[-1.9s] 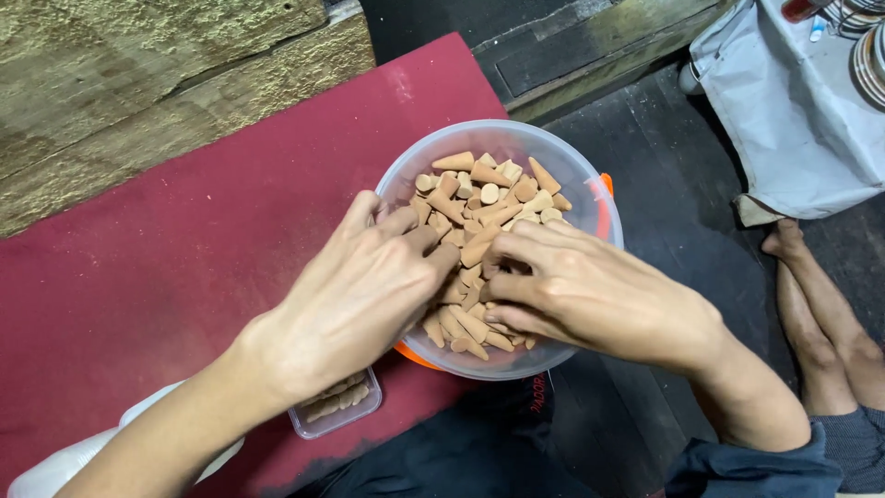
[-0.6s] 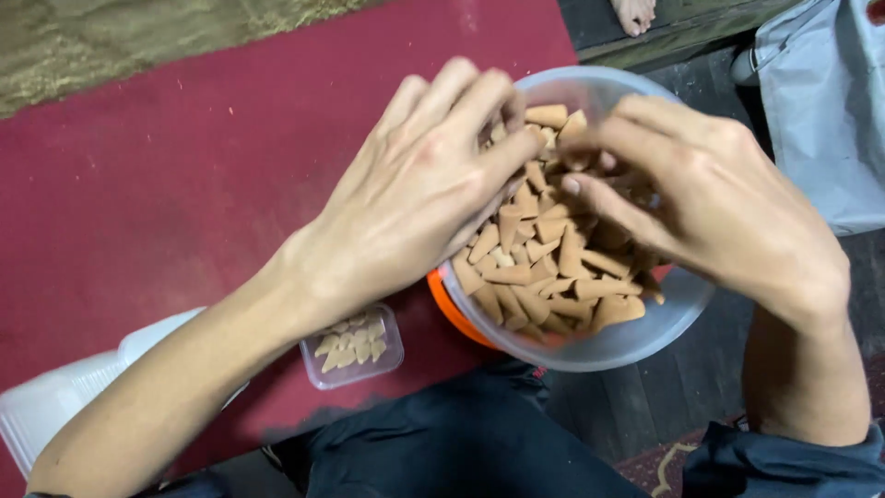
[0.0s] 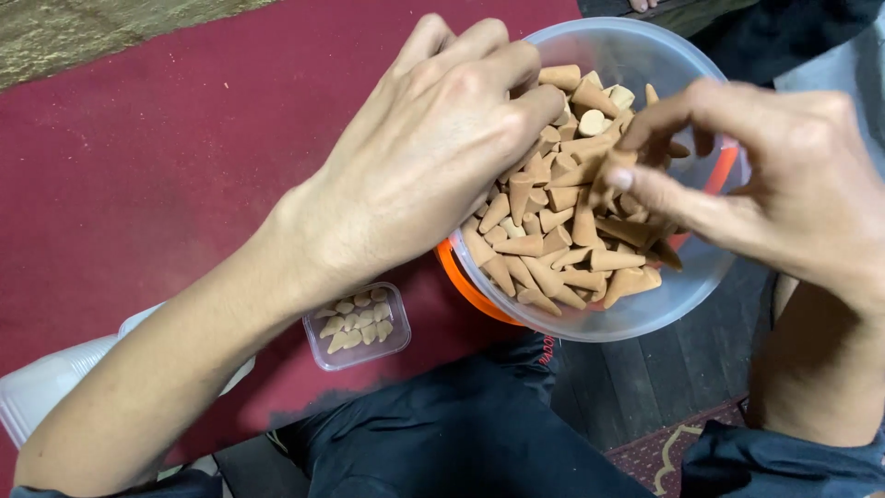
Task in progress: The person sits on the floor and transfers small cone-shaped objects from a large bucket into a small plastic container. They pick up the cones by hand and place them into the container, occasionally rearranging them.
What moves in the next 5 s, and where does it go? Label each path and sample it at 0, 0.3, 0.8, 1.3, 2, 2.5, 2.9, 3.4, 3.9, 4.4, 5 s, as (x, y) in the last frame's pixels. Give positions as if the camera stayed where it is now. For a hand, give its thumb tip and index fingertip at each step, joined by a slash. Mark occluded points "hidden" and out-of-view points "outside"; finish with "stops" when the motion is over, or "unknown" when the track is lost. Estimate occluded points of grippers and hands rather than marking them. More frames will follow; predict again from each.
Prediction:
left hand: (521, 120)/(520, 117) (516, 137)/(508, 153) (489, 147)/(531, 156) (516, 116)/(552, 117) (605, 132)/(628, 67) (540, 221)/(533, 191) (463, 179)/(520, 150) (459, 152)/(447, 192) (430, 153)/(423, 197) (449, 142)/(446, 177) (481, 133)/(468, 170)
right hand: (614, 179)/(630, 143) (650, 126)/(643, 103) (620, 119)/(612, 78) (658, 160)/(627, 131) (643, 144)/(661, 67) (703, 227)/(652, 182) (677, 197)/(628, 152) (539, 175)/(502, 134) (633, 147)/(639, 95) (570, 172)/(564, 159) (555, 154)/(558, 130)

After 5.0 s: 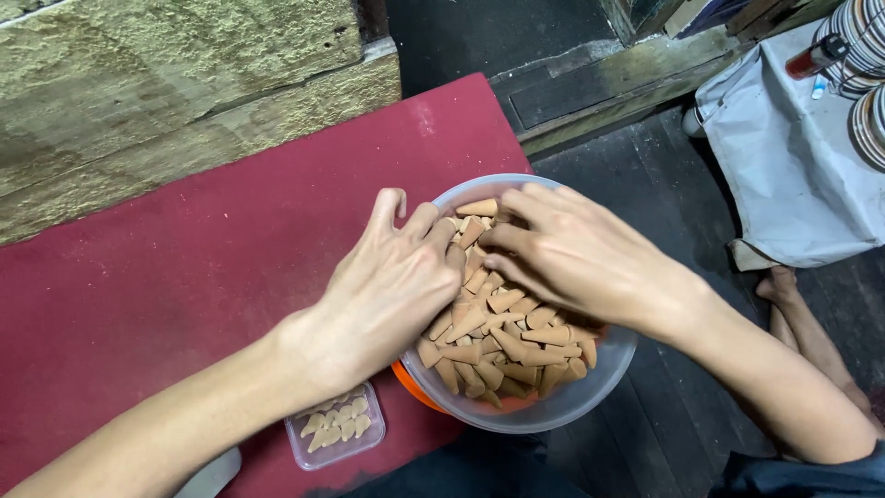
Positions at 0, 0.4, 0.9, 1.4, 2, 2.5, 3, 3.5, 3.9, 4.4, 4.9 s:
left hand: (429, 252)/(421, 281) (435, 252)/(423, 283) (439, 236)/(433, 258) (442, 231)/(457, 249) (442, 300)/(443, 258) (452, 320)/(451, 286) (518, 357)/(524, 309) (490, 316)/(477, 300) (450, 316)/(500, 282) (443, 307)/(456, 313) (451, 338)/(449, 333)
right hand: (490, 264)/(494, 242) (480, 278)/(512, 271) (556, 260)/(541, 232) (591, 277)/(572, 245) (498, 276)/(495, 266) (567, 286)/(537, 256) (572, 370)/(572, 330) (568, 316)/(576, 314) (547, 366)/(545, 344) (595, 305)/(580, 283) (556, 355)/(572, 356)

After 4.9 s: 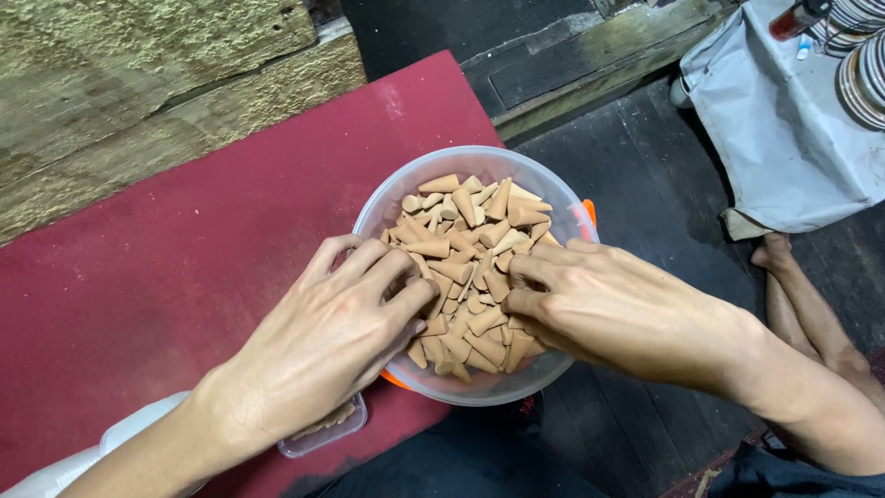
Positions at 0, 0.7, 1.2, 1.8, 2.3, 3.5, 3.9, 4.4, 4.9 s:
tan incense cone: hidden hidden (555, 249) (549, 256) (551, 258) (541, 271) (512, 322) outside (359, 440)
tan incense cone: hidden hidden hidden hidden hidden hidden (401, 354) (259, 429) (258, 450)
left hand: (413, 315)/(411, 310) (385, 302)/(403, 313) (448, 370)/(421, 389) (456, 373)/(449, 378) (378, 322)/(410, 337) (430, 340)/(423, 349) (395, 370)/(395, 344) (261, 452)/(266, 410) (274, 456)/(254, 444)
right hand: (523, 327)/(540, 326) (548, 328)/(556, 336) (563, 260)/(543, 232) (559, 269)/(544, 241) (557, 273)/(549, 245) (554, 290)/(546, 258) (527, 347)/(535, 292) outside (341, 409)/(343, 400)

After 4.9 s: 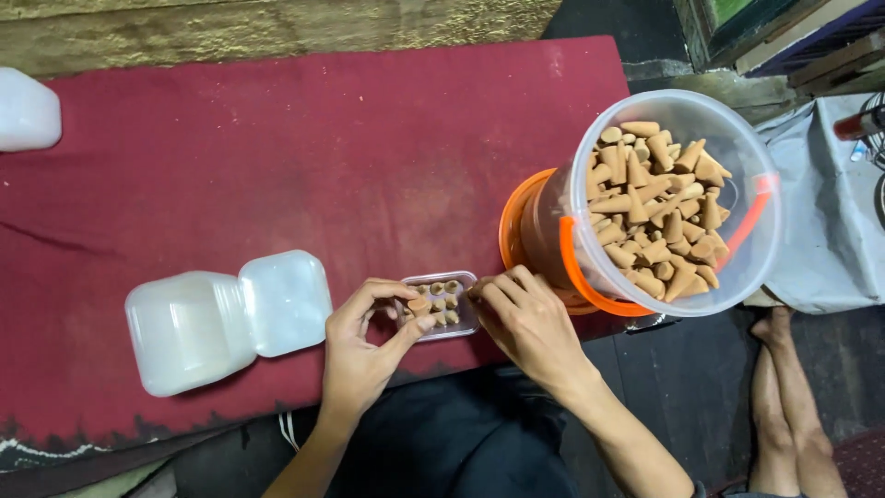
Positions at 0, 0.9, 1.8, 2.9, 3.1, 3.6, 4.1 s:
tan incense cone: (542, 311) (467, 285) (482, 300) (469, 295) (467, 294) hidden hidden
tan incense cone: (419, 306) (419, 282) (467, 287) stops
left hand: (432, 315)/(417, 299) (426, 281)/(415, 275) (468, 334)/(436, 273) (457, 339)/(436, 268) (464, 345)/(438, 268) (576, 305)/(577, 287) (641, 233)/(659, 210)
right hand: (473, 304)/(478, 295) (469, 296)/(477, 293) (480, 311)/(482, 299) (471, 307)/(474, 303) (473, 307)/(472, 302) (715, 321)/(734, 301) (658, 264)/(655, 265)

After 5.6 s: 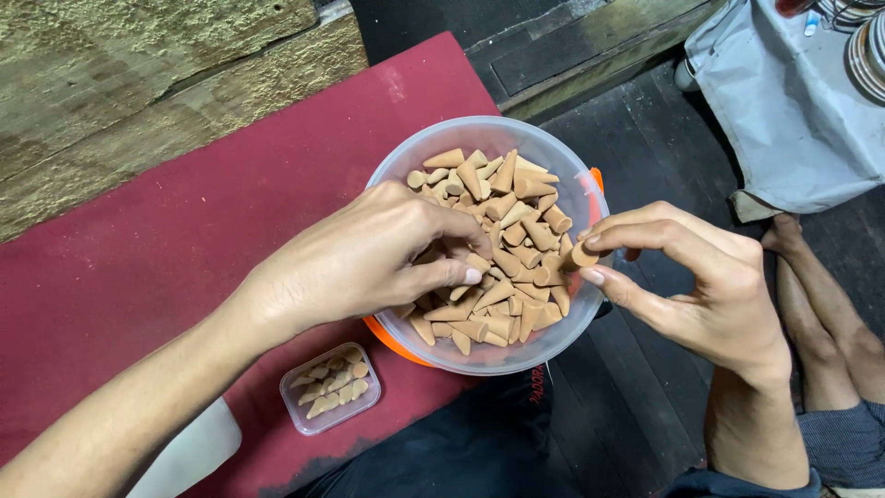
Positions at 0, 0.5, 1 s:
tan incense cone: (581, 257) (628, 233) (664, 229)
left hand: (480, 276)/(485, 264) (519, 266)/(519, 267) (488, 263)/(511, 266)
right hand: (583, 274)/(592, 244) (624, 246)/(652, 217) (663, 239)/(691, 216)

